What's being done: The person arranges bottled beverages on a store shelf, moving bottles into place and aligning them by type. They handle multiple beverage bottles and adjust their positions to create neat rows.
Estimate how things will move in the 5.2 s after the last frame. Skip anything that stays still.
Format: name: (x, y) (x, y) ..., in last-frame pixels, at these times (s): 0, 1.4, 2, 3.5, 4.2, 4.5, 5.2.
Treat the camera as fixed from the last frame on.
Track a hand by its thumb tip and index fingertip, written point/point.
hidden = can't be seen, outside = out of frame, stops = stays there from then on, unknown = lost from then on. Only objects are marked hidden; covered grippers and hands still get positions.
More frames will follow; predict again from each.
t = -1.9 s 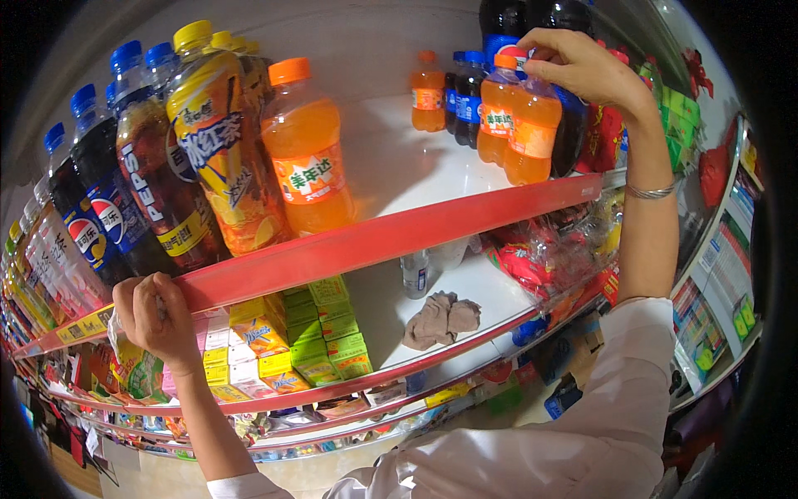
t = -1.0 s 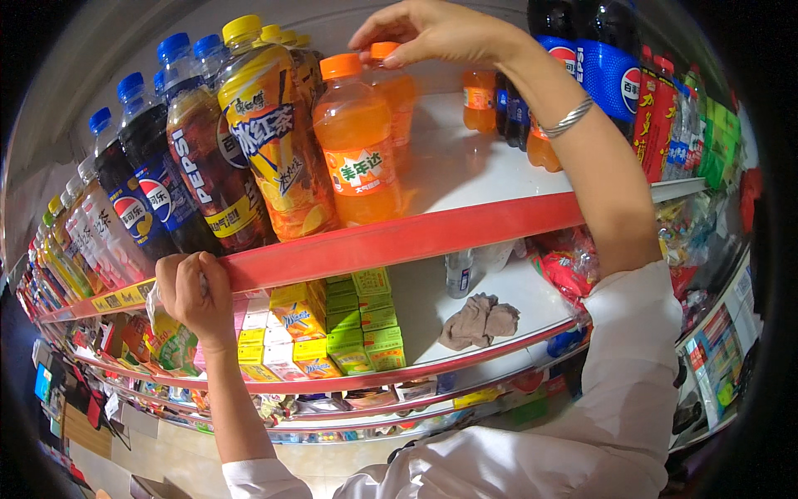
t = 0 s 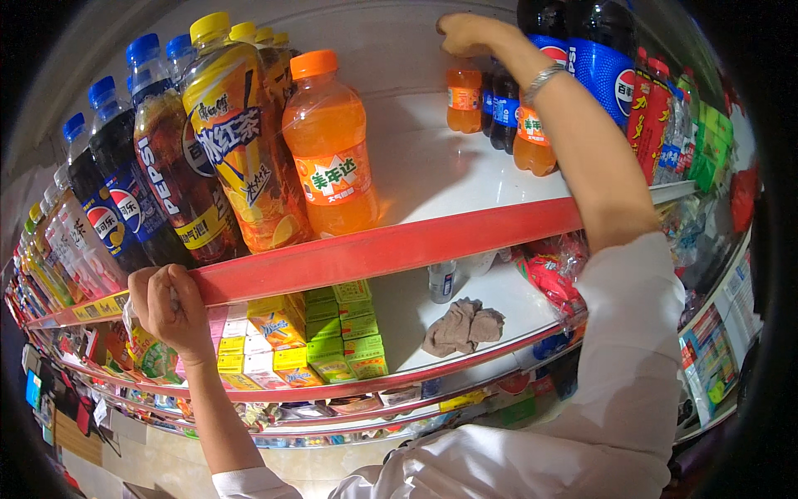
small orange Mirinda bottle: (532, 132) (532, 132) (513, 118) hidden hidden hidden hidden
small Pepsi bottle: (504, 110) (504, 110) (504, 110) (522, 107) (410, 143) (393, 151) (393, 151)
small Pepsi bottle: (487, 101) (487, 101) (487, 101) (487, 101) (487, 101) (487, 101) (436, 89)
right hand: (446, 44)/(442, 38) (302, 71)/(300, 64) (516, 79)/(512, 63) (503, 61)/(508, 53) (372, 67)/(398, 70) outside/(386, 21) (423, 39)/(415, 27)

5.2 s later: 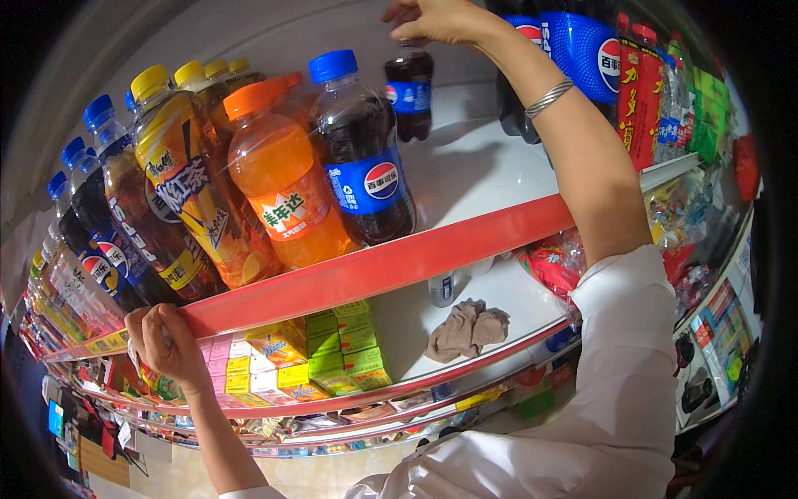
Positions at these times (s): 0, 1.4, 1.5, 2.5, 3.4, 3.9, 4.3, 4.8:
small Pepsi bottle: (409, 90) hidden hidden (393, 132) stops
brown cleaning rag: (468, 329) (468, 329) (468, 329) (525, 328) (422, 157) (375, 136) (439, 129) (484, 173)
crumpled white wipe: (135, 354) hidden hidden (234, 352) (227, 339) (281, 323) (237, 332) (229, 340)
left hand: (160, 303)/(165, 310) (147, 283)/(144, 281) (145, 287)/(142, 285) (265, 265)/(260, 254) (299, 280)/(292, 274) (279, 286)/(270, 276) (284, 265)/(276, 257) (292, 268)/(281, 261)
right hand: (392, 38)/(384, 26) (582, 220)/(507, 215) (481, 329)/(468, 317) (536, 330)/(528, 303) (430, 171)/(407, 167) (378, 148)/(376, 145) (455, 139)/(450, 137) (509, 174)/(470, 158)

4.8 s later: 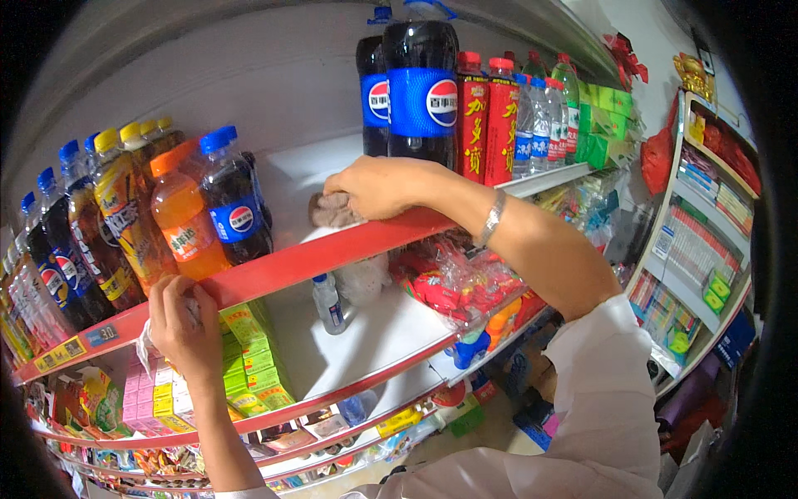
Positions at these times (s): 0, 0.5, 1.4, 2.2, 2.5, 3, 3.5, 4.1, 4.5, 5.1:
large Pepsi bottle: (421, 100) (421, 100) (421, 100) (422, 102) (421, 104) (424, 103) (389, 100) (287, 121) (277, 126) (277, 126)
brown cleaning rag: (333, 210) (411, 260) hidden (404, 328) stops
right hand: (357, 209)/(329, 199) (450, 257)/(420, 218) (400, 354)/(381, 335) (386, 35)/outside (394, 47)/outside (400, 4)/(402, 12) outside outside/(260, 3) outside (365, 15)/(386, 19)

